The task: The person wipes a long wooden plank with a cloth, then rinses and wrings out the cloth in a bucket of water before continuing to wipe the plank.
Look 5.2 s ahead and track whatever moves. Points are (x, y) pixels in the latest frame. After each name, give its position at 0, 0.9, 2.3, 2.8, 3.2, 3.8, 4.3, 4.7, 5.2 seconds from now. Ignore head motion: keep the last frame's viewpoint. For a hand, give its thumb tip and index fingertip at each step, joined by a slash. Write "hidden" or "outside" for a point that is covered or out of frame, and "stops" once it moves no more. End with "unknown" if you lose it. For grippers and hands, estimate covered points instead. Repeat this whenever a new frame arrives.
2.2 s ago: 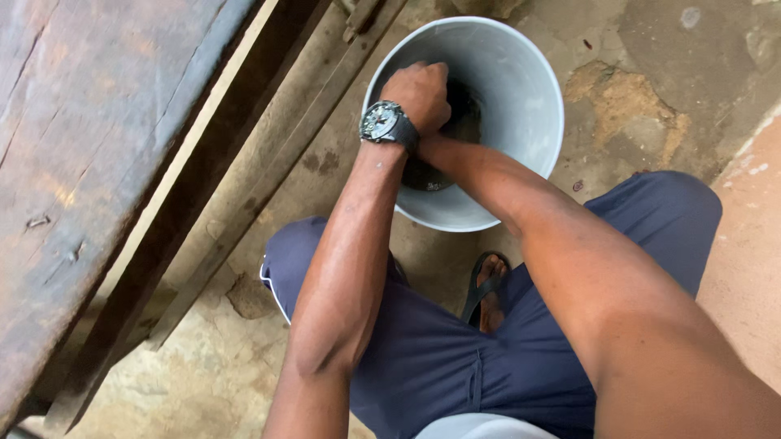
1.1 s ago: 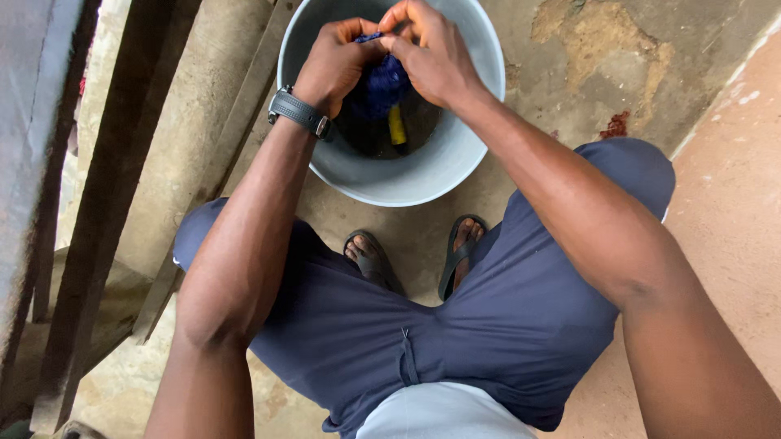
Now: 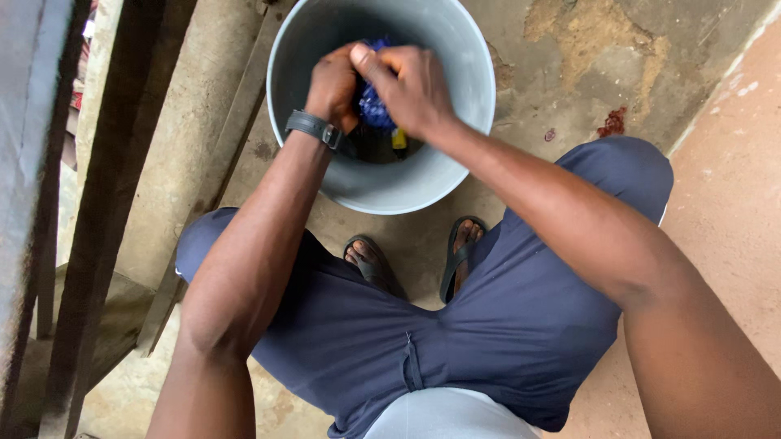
dark blue cloth: (376, 95) (367, 85) (371, 55) (367, 80) (353, 76) (349, 48) (343, 74) (356, 78) (376, 75)
left hand: (363, 53)/(376, 47) (358, 45)/(364, 49) (389, 111)/(373, 96) (366, 106)/(348, 90) (362, 97)/(343, 42) (364, 101)/(353, 56) (340, 91)/(325, 72) (369, 89)/(369, 72) (355, 89)/(364, 56)
right hand: (362, 59)/(386, 88) (356, 101)/(354, 106) (390, 25)/(370, 16) (374, 106)/(346, 47) (369, 80)/(361, 61) (377, 41)/(364, 17) (368, 101)/(361, 41) (344, 113)/(348, 34) (366, 93)/(359, 62)

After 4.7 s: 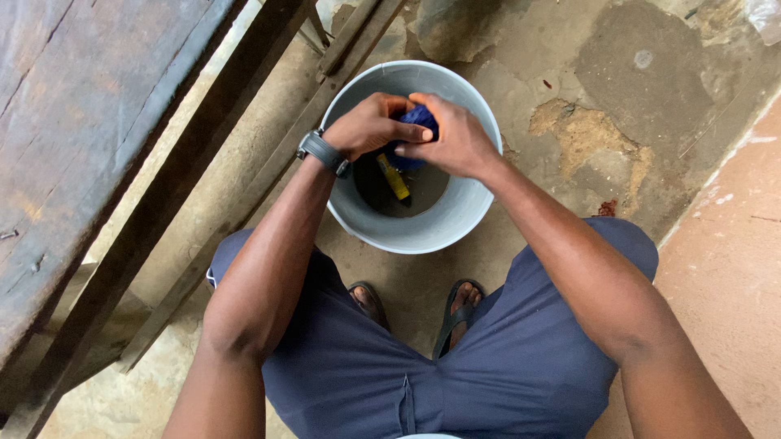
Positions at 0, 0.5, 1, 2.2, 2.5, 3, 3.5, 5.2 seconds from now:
dark blue cloth: (415, 127) (432, 128) (440, 134) (440, 134) (435, 131) (431, 118) (426, 126) (435, 149)
left hand: (423, 137)/(425, 125) (412, 135)/(425, 111) (421, 122)/(432, 110) (437, 140)/(421, 126) (437, 146)/(415, 130) (438, 134)/(429, 109) (419, 116)/(416, 98) (429, 84)/(414, 92)
right hand: (398, 152)/(416, 93) (420, 140)/(419, 116) (443, 100)/(407, 106) (410, 142)/(434, 143) (411, 133)/(435, 135) (406, 141)/(426, 97) (444, 77)/(397, 102) (409, 137)/(439, 158)

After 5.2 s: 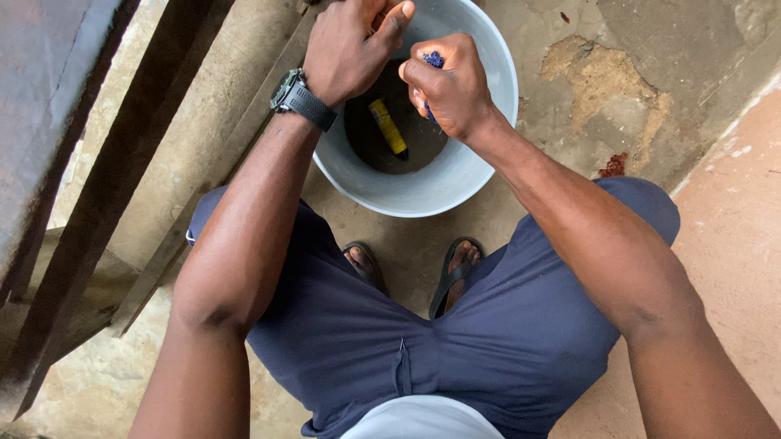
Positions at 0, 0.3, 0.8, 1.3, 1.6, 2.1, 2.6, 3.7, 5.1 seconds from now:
dark blue cloth: (433, 79) (429, 68) (445, 63) (370, 184) hidden hidden hidden hidden hidden
left hand: outside/(408, 1) outside/(394, 10) outside (313, 160)/(338, 125) unknown
right hand: (402, 64)/(438, 92) (400, 56)/(424, 89) (408, 38)/(424, 63) (383, 158)/(373, 113) unknown

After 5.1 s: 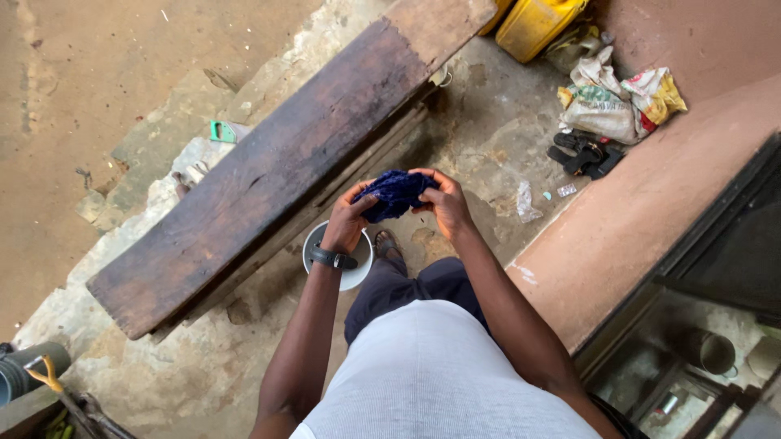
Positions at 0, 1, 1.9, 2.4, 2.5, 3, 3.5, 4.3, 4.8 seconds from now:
dark blue cloth: (394, 194) outside outside outside outside outside (377, 2) (361, 3) outside
left hand: (374, 197)/(380, 185) outside outside outside outside (381, 12)/(364, 14) (368, 40)/(342, 27) (367, 33)/(329, 21) (367, 33)/(329, 23)
right hand: (422, 195)/(411, 175) outside outside outside outside outside (369, 18)/outside (361, 22)/(351, 1) outside

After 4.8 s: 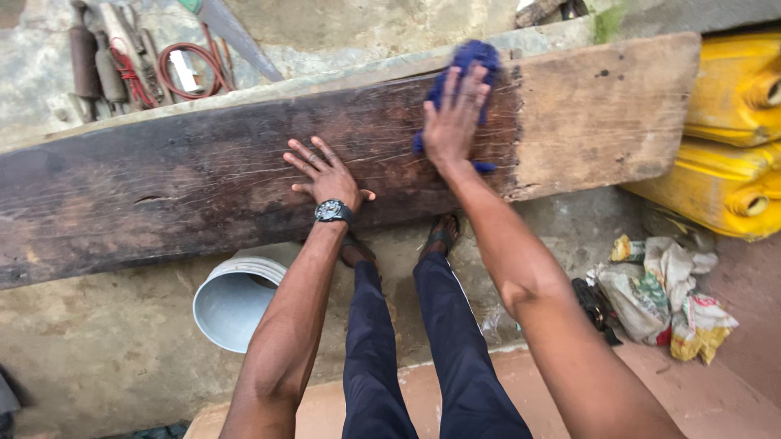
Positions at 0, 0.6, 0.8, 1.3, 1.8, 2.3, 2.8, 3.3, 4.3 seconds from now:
dark blue cloth: (464, 91) (448, 130) (392, 111) (371, 178) (201, 182) (233, 153) (221, 243) (342, 147) (434, 134)
left hand: (376, 193)/(310, 137) (317, 210)/(234, 179) (313, 210)/(233, 183) (247, 236)/(161, 218) (225, 245)/(166, 219) (198, 253)/(135, 230) (192, 249)/(131, 229) (221, 241)/(141, 220) (416, 202)/(369, 139)
right hand: (424, 98)/(460, 66) (425, 148)/(439, 111) (364, 111)/(381, 76) (366, 200)/(351, 164) (220, 217)/(187, 185) (231, 177)/(211, 143) (231, 265)/(198, 245) (312, 145)/(324, 111) (415, 170)/(420, 130)

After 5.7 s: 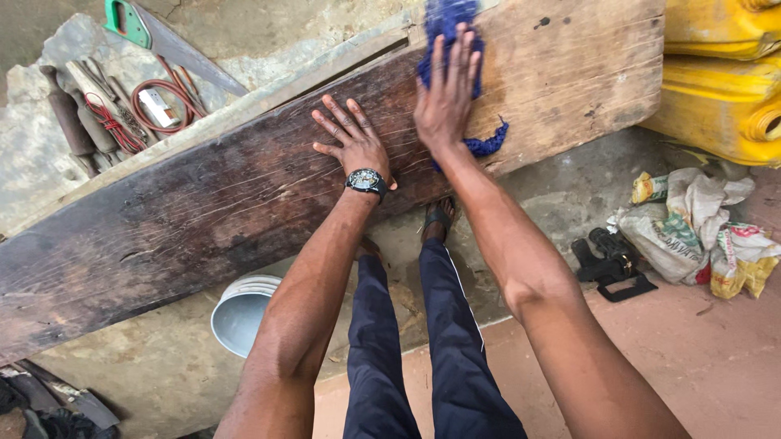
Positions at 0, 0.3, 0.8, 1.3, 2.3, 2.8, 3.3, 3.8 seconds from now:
dark blue cloth: (451, 55) (429, 126) (453, 43) (476, 108) (483, 94) (411, 107) (444, 68) (442, 118)
right hand: (423, 72)/(447, 37) (424, 161)/(415, 125) (422, 63)/(450, 28) (466, 127)/(470, 95) (463, 112)/(487, 82) (408, 146)/(397, 109) (424, 93)/(440, 60) (437, 146)/(437, 107)

